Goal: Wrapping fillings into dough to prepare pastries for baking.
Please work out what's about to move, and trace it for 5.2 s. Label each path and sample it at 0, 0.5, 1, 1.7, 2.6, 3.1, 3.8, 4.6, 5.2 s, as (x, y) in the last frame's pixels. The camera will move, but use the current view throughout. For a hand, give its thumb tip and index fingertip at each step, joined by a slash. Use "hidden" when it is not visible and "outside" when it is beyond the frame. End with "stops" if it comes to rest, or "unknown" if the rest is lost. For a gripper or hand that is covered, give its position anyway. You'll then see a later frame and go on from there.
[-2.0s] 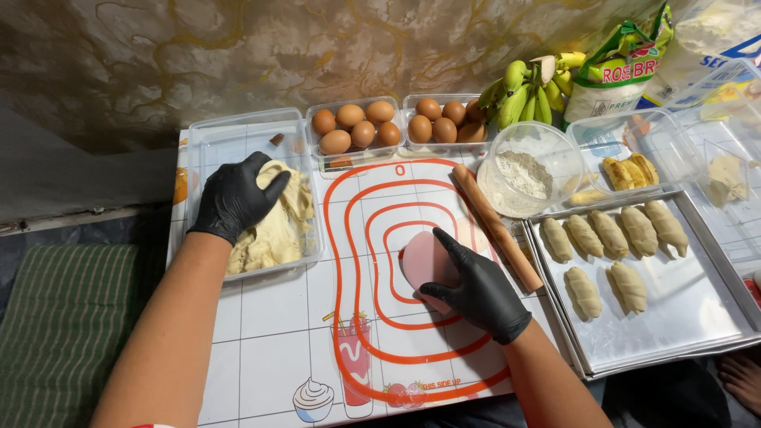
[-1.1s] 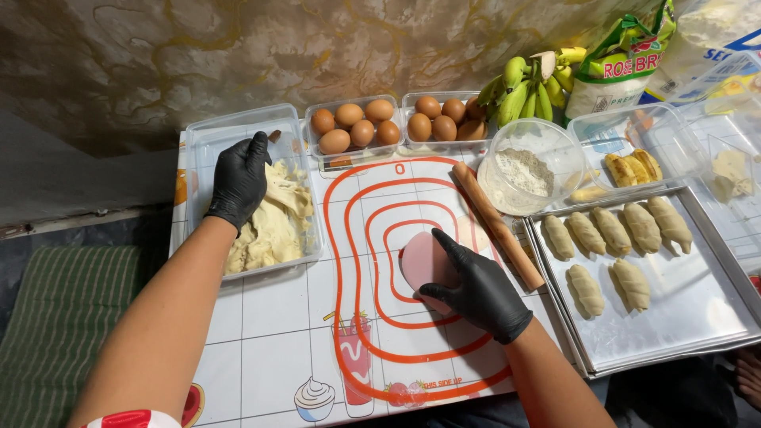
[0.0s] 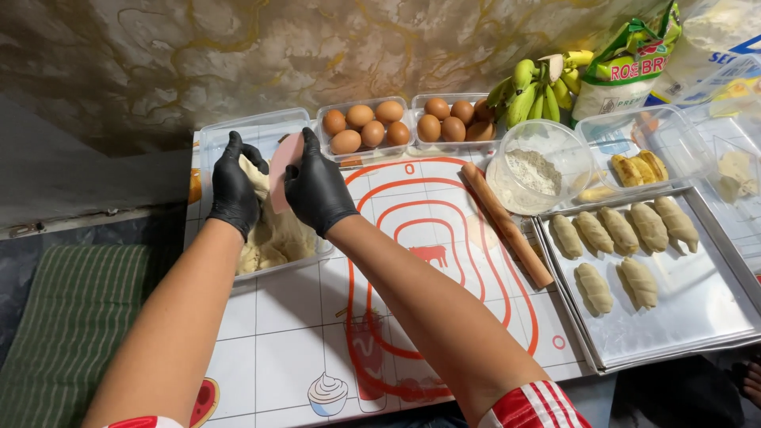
pink plastic dough scraper: (285, 171) (271, 174) (268, 179) (294, 156) (295, 209) stops
small piece of dough: (254, 175) (254, 179) (253, 180) (216, 144) (235, 208) (421, 217) (423, 237) (417, 253) (424, 251)
left hand: (238, 133)/(265, 159) (200, 141)/(244, 129) (202, 139)/(238, 126) (219, 125)/(225, 120) (186, 154)/(221, 206) (401, 200)/(420, 199) (423, 251)/(416, 233) (424, 247)/(420, 240) (427, 244)/(425, 239)
right hand: (292, 169)/(309, 131) (269, 172)/(288, 136) (255, 181)/(275, 145) (294, 145)/(312, 112) (305, 211)/(303, 172) (411, 238)/(422, 189) (426, 227)/(422, 214) (417, 229)/(417, 225) (421, 223)/(423, 228)

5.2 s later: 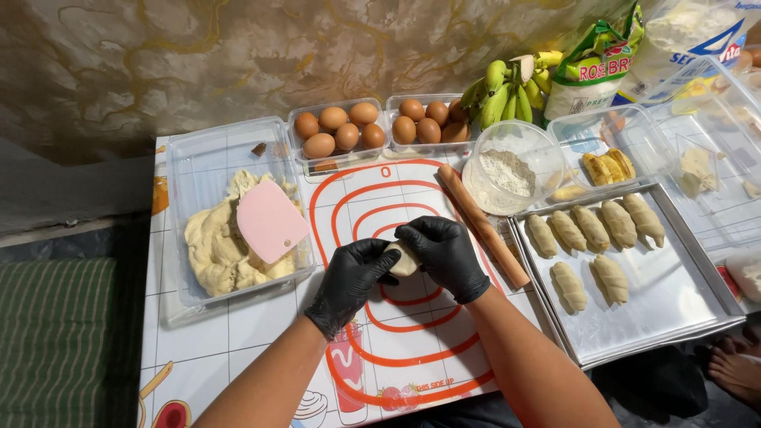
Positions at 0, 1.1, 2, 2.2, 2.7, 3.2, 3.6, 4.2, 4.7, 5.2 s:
small piece of dough: (402, 258) (394, 244) (397, 255) (399, 256) (392, 259) (401, 259) (402, 262) (401, 265) (411, 249) (404, 260)
left hand: (404, 251)/(402, 246) (382, 235)/(392, 239) (408, 264)/(399, 243) (412, 268)/(408, 250) (390, 243)/(394, 244) (410, 263)/(402, 241) (393, 245)/(396, 245) (392, 242)/(398, 247) (401, 254)/(405, 250) (399, 251)/(403, 247)
right hand: (398, 230)/(400, 235) (405, 219)/(400, 237) (396, 223)/(397, 218) (399, 218)/(399, 217) (390, 236)/(391, 230) (401, 226)/(400, 225) (400, 222)/(399, 228) (398, 229)/(396, 233) (420, 214)/(421, 217) (398, 227)/(398, 226)

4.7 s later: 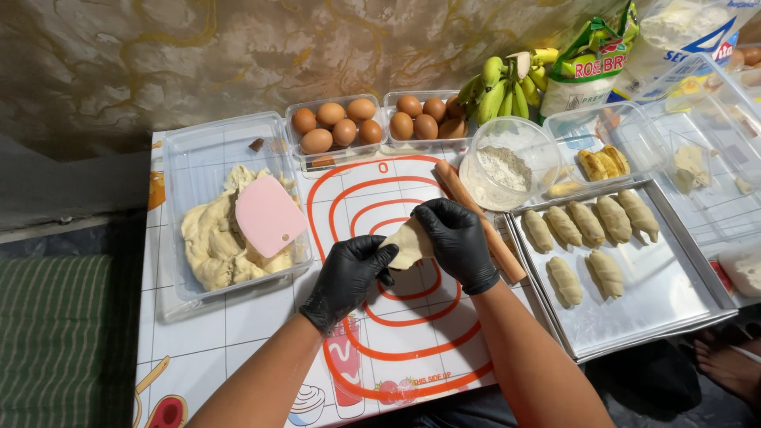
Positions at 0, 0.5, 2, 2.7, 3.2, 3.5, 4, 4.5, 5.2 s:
small piece of dough: (407, 244) (399, 255) (396, 246) (390, 248) (387, 246) stops
left hand: (397, 248)/(401, 245) (395, 246)/(399, 242) (388, 240)/(388, 227) (386, 253)/(382, 236) (391, 269)/(374, 222) (393, 272)/(369, 220) (393, 270)/(374, 221) (389, 285)/(360, 214) (384, 289)/(363, 215)
right hand: (416, 209)/(417, 213) (394, 222)/(394, 221) (398, 221)/(396, 222) (415, 237)/(405, 222) (389, 273)/(387, 239) (378, 272)/(401, 207) (379, 275)/(392, 228) (373, 283)/(382, 216) (368, 299)/(378, 231)

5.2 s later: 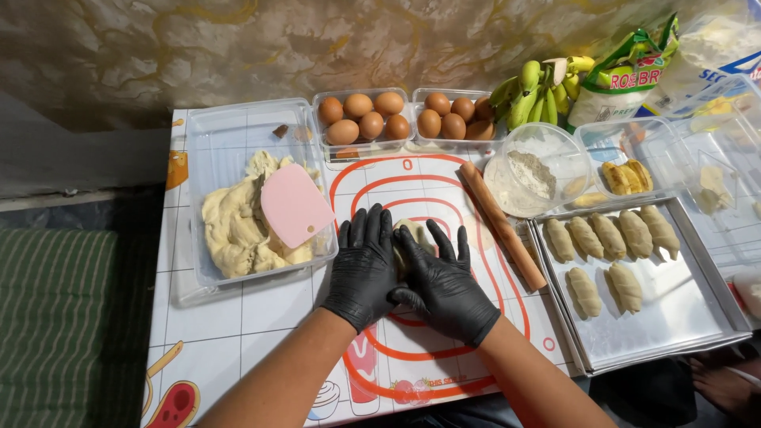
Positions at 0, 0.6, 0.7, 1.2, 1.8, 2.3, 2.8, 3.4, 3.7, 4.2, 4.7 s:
left hand: (403, 288)/(388, 211) (415, 283)/(411, 223) (416, 281)/(409, 223) (424, 278)/(406, 213) (420, 278)/(394, 218) (416, 276)/(383, 218) (417, 290)/(384, 217) (405, 288)/(382, 217) (407, 291)/(384, 217) (416, 294)/(384, 218) (414, 295)/(384, 219)
right hand: (389, 297)/(404, 228) (417, 265)/(424, 252) (425, 262)/(435, 241) (415, 269)/(429, 213) (412, 260)/(424, 212) (412, 251)/(421, 217) (406, 250)/(410, 210) (408, 255)/(394, 227) (420, 277)/(394, 244) (409, 297)/(406, 260) (430, 269)/(411, 248)

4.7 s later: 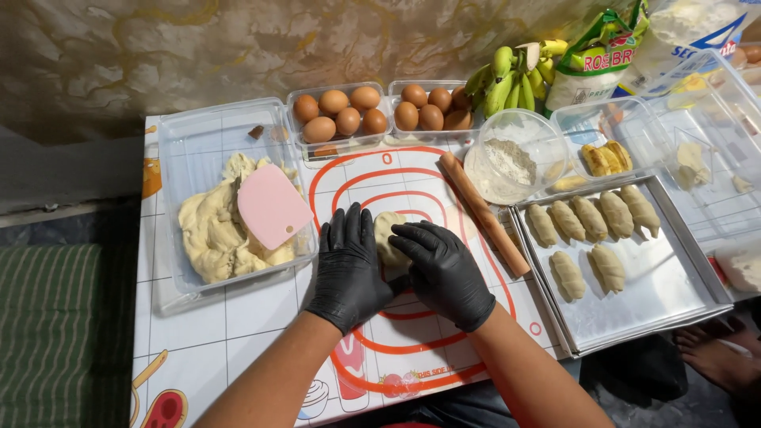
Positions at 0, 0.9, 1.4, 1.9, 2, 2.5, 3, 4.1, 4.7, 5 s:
left hand: (400, 288)/(366, 214) (439, 338)/(422, 257) (416, 268)/(413, 245) (419, 284)/(374, 216) (419, 283)/(375, 213) (418, 291)/(372, 223) (420, 289)/(374, 221) (406, 295)/(379, 217) (396, 287)/(389, 215) (394, 278)/(379, 213)
right hand: (414, 261)/(393, 242) (442, 243)/(416, 242) (439, 237)/(424, 224) (410, 250)/(408, 216) (412, 247)/(408, 213) (429, 262)/(415, 244) (421, 262)/(412, 241) (395, 268)/(397, 222) (392, 275)/(394, 218) (389, 270)/(402, 208)

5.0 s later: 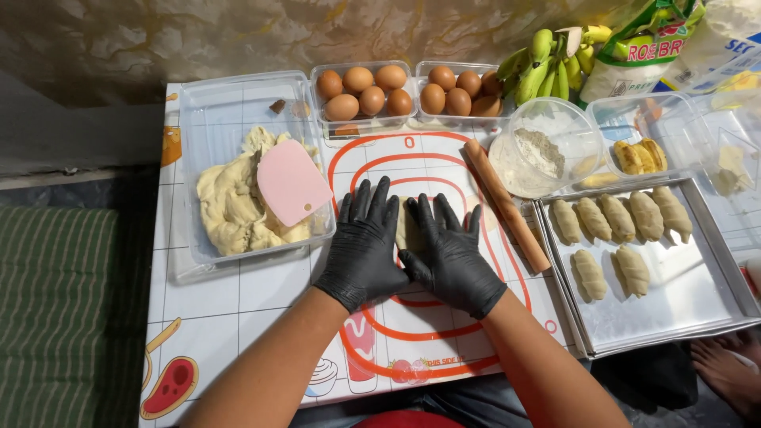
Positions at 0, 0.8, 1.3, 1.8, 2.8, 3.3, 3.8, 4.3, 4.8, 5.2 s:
left hand: (407, 265)/(395, 199) (402, 279)/(381, 201) (404, 279)/(383, 201) (414, 283)/(391, 202) (425, 290)/(398, 204) (423, 290)/(394, 197) (409, 284)/(385, 193) (396, 282)/(389, 190) (401, 282)/(389, 196) (440, 312)/(423, 217)
right hand: (402, 257)/(419, 195) (404, 260)/(404, 203) (422, 251)/(408, 201) (430, 251)/(411, 215) (438, 273)/(420, 229) (424, 281)/(410, 240) (402, 275)/(397, 229) (401, 253)/(400, 209) (398, 264)/(400, 218) (436, 304)/(424, 276)

